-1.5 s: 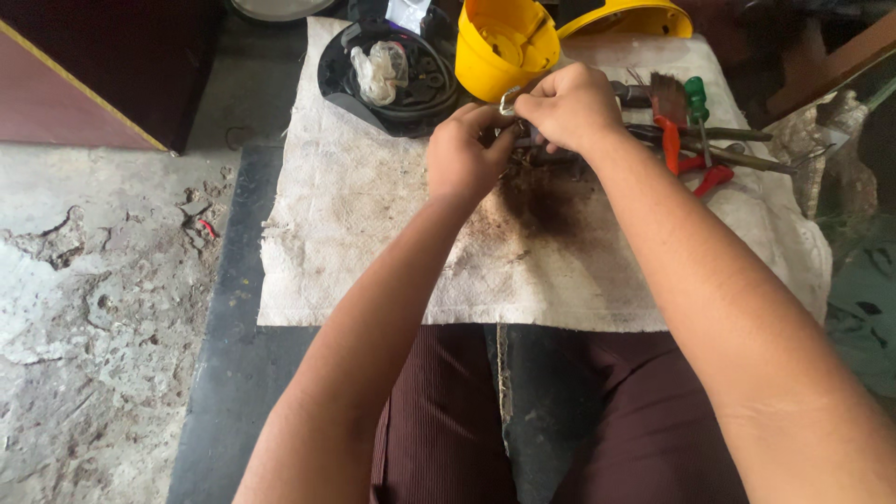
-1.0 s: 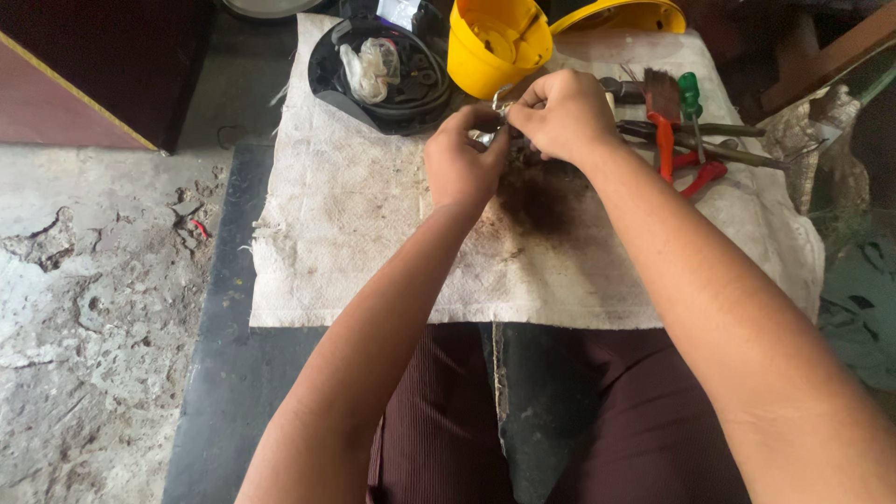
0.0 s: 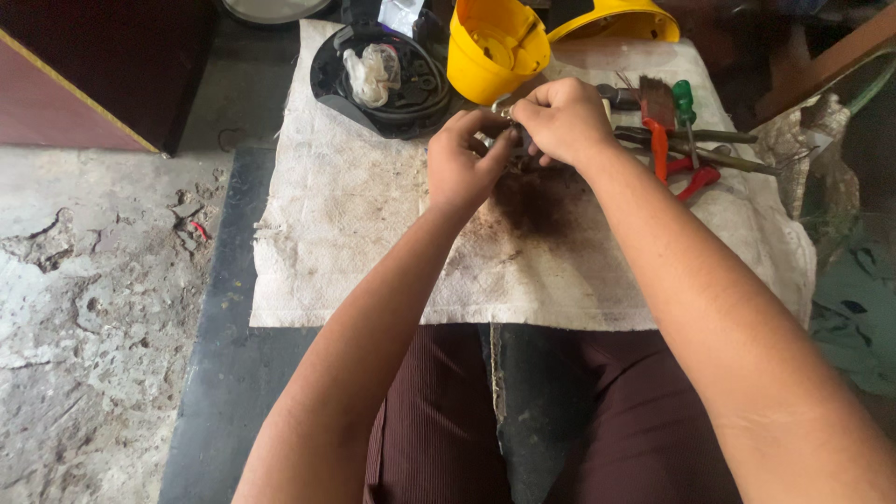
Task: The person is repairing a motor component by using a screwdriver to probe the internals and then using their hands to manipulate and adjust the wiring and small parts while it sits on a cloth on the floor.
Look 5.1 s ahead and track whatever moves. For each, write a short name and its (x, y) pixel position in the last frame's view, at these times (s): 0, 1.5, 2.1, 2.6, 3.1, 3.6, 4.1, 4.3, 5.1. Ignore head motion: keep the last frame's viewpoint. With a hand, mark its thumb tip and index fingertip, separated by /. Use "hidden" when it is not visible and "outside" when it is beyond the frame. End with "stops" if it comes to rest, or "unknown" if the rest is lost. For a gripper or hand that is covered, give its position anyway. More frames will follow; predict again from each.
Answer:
metal electric motor with attached wires: (521, 144) (521, 127) (517, 135) (515, 134) (520, 134) (517, 126) stops
left hand: (510, 135)/(504, 125) (500, 104)/(495, 100) (501, 121)/(498, 113) (502, 118)/(502, 107) (502, 116)/(500, 111) (498, 102)/(503, 99) (496, 105)/(494, 100) (498, 105)/(502, 89) (505, 101)/(504, 96)
right hand: (516, 107)/(518, 122) (506, 79)/(513, 82) (507, 102)/(515, 104) (509, 103)/(515, 103) (512, 98)/(519, 101) (510, 81)/(517, 83) stops

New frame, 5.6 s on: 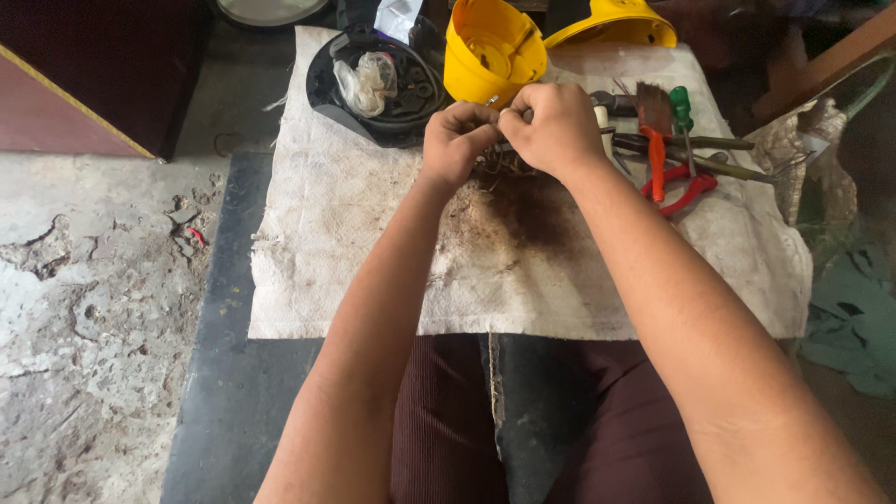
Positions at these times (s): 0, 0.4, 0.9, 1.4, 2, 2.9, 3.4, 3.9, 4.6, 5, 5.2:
left hand: (496, 130)/(495, 125) (498, 132)/(499, 124) (496, 131)/(490, 121) (493, 124)/(490, 123) (495, 140)/(494, 124) (491, 126)/(494, 117) (491, 123)/(493, 115) (492, 119)/(493, 120) (492, 110)/(489, 119) stops
right hand: (509, 113)/(516, 114) (508, 117)/(518, 118) (504, 117)/(516, 115) (502, 118)/(515, 119) (506, 117)/(518, 119) (505, 115)/(520, 117) (500, 120)/(518, 122) (506, 121)/(518, 128) (501, 120)/(516, 105) (506, 123)/(535, 88) (511, 123)/(528, 95)

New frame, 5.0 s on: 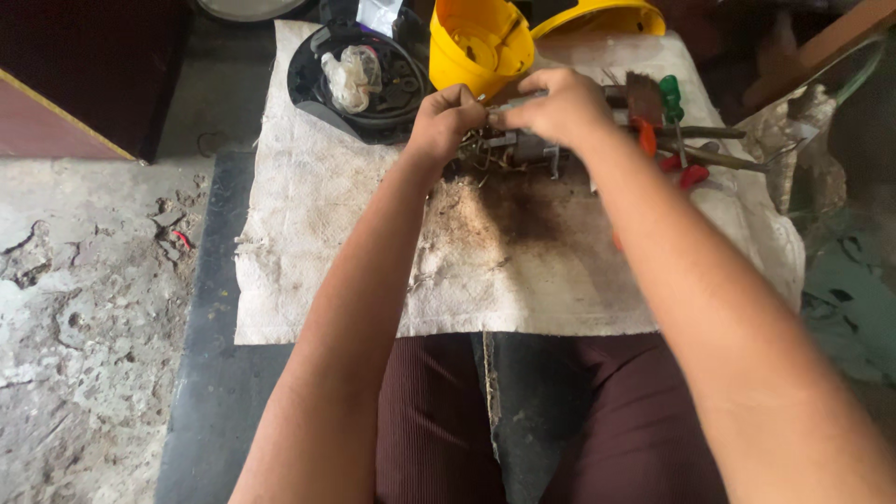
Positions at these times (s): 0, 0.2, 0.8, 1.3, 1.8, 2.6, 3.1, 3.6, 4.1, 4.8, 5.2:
left hand: (482, 110)/(475, 117) (481, 111)/(477, 117) (482, 108)/(475, 115) (483, 107)/(473, 115) (479, 107)/(474, 114) (485, 108)/(477, 113) (481, 108)/(483, 106) (481, 110)/(479, 106) (479, 117)/(479, 106) (480, 121)/(481, 112) (438, 122)/(442, 110)

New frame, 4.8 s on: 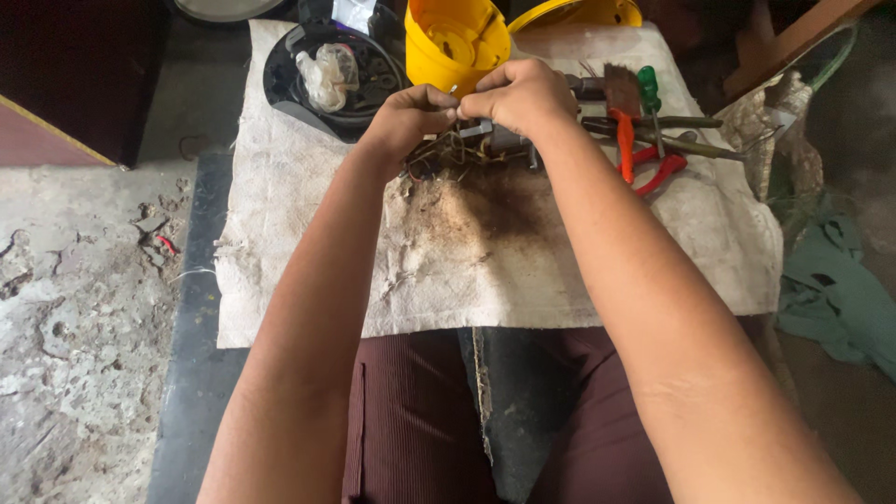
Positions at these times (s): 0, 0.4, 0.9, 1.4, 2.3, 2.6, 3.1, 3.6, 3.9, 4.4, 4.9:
left hand: (452, 115)/(452, 106) (410, 118)/(413, 106) (445, 94)/(440, 93) (447, 111)/(453, 101) (445, 105)/(449, 95) (434, 116)/(425, 113) (448, 116)/(441, 118) (449, 115)/(443, 118) (450, 116)/(441, 113) (450, 116)/(437, 121) (461, 114)/(440, 115)

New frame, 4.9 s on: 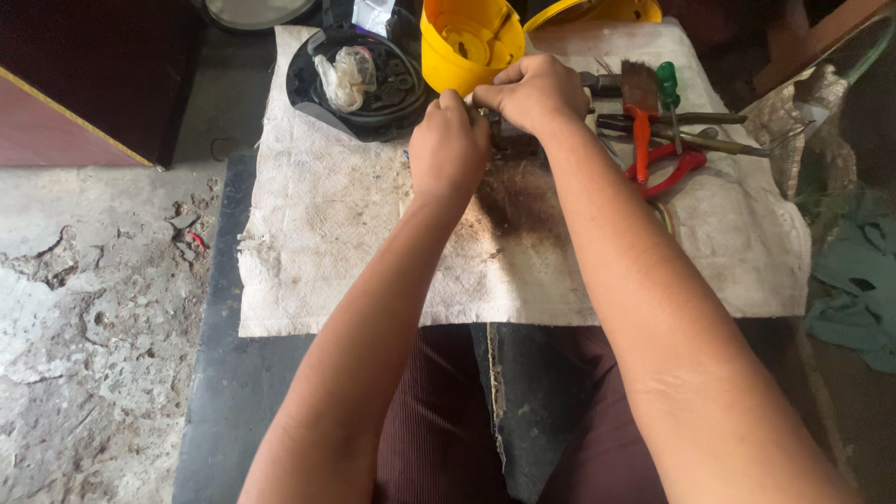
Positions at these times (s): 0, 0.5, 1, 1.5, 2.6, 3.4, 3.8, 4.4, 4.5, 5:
left hand: (478, 112)/(457, 113) (458, 104)/(454, 102) (466, 98)/(466, 98) (465, 102)/(464, 102) (471, 96)/(470, 93) (471, 88)/(469, 92) (472, 90)/(469, 91) (471, 91)/(468, 100) (471, 93)/(469, 101) (473, 98)/(470, 101)
right hand: (479, 98)/(503, 86) (477, 102)/(502, 88) (477, 108)/(505, 86) (480, 112)/(506, 86) (484, 114)/(499, 84) (456, 145)/(469, 122) (473, 145)/(473, 122) (461, 155)/(464, 137) (460, 142)/(465, 139) (474, 135)/(479, 141)

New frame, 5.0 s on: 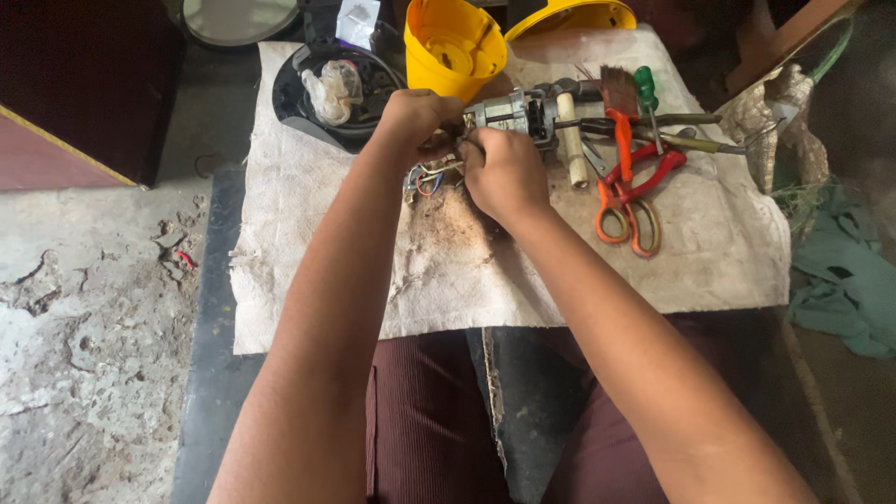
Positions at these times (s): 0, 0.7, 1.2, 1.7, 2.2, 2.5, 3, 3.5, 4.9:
metal electric motor with attached wires: (496, 119) (490, 126) (487, 129) (487, 126) (487, 130) stops
right hand: (462, 143)/(468, 148) (464, 141)/(480, 133) (463, 133)/(469, 102) (464, 136)/(463, 112) (463, 142)/(468, 101) (463, 142)/(466, 101) (477, 137)/(451, 77) (470, 139)/(466, 69) (469, 145)/(463, 81)

